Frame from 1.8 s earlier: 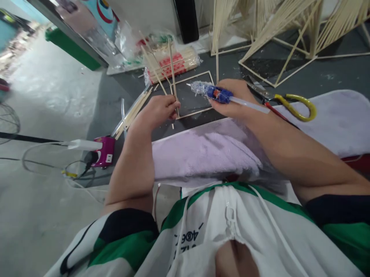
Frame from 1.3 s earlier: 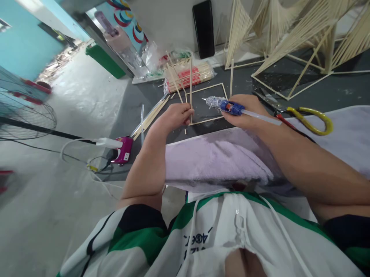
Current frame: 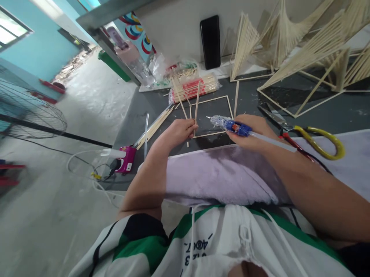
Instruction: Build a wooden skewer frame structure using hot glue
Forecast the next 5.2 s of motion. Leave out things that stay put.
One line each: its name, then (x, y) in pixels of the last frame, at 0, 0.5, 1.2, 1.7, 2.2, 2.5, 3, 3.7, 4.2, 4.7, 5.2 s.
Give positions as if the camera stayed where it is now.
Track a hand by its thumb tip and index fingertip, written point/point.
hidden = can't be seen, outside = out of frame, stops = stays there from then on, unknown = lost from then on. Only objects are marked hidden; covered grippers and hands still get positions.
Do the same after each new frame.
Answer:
blue hot glue gun: (235, 127) (226, 137) (219, 142) (219, 141) stops
right hand: (230, 132)/(232, 132) (222, 140)/(228, 144) (218, 144)/(223, 146) (218, 143)/(222, 145) (220, 142)/(223, 145) stops

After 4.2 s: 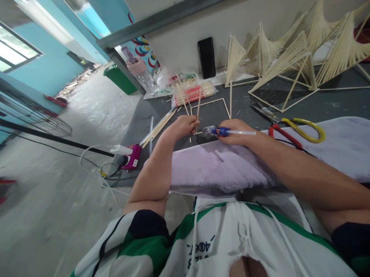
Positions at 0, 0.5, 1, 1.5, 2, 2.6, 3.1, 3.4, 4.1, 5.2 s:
blue hot glue gun: (220, 132) (220, 132) (220, 131) (220, 131) (220, 131) (248, 128) (274, 123) (270, 126) stops
left hand: (199, 123)/(196, 129) (199, 123)/(195, 129) (199, 123)/(195, 129) (199, 123)/(196, 129) (200, 123)/(196, 129) (200, 123)/(195, 129) (199, 122)/(195, 128) (199, 123)/(195, 128) (196, 124)/(195, 129) (191, 134)/(190, 131)
right hand: (220, 136)/(222, 138) (219, 136)/(222, 138) (220, 135)/(222, 138) (220, 136)/(222, 139) (219, 136)/(223, 139) (243, 134)/(246, 134) (273, 132)/(272, 118) (281, 134)/(271, 116) (198, 115)/(200, 116) (197, 118)/(196, 120)

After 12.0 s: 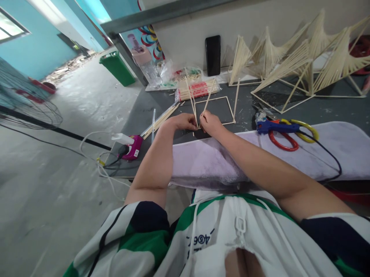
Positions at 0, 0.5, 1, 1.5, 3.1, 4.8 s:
blue hot glue gun: (272, 126) (272, 126) (272, 126) (272, 126) (254, 136) (217, 134)
left hand: (196, 130)/(194, 127) (194, 126)/(194, 126) (194, 129)/(193, 127) (197, 107)/(197, 111) (207, 114)/(203, 119) (208, 113)/(205, 118)
right hand: (201, 117)/(198, 119) (201, 117)/(198, 119) (200, 118)/(199, 119) (200, 118)/(198, 121) (252, 140)/(253, 137) (217, 137)/(221, 135)

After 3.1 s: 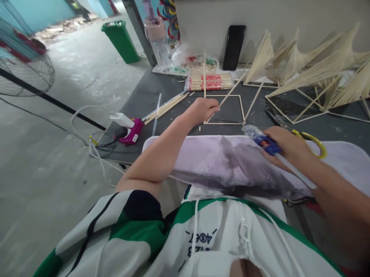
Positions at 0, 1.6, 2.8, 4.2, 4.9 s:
blue hot glue gun: (266, 142) (225, 133) (295, 134) (298, 135) (298, 135)
left hand: (218, 110)/(213, 115) (219, 109)/(215, 114) (218, 110)/(213, 114) (201, 125)/(199, 123) (202, 124)/(198, 123)
right hand: (262, 145)/(263, 143) (224, 136)/(228, 134) (291, 135)/(302, 130) (210, 110)/(210, 116) (211, 110)/(210, 116)

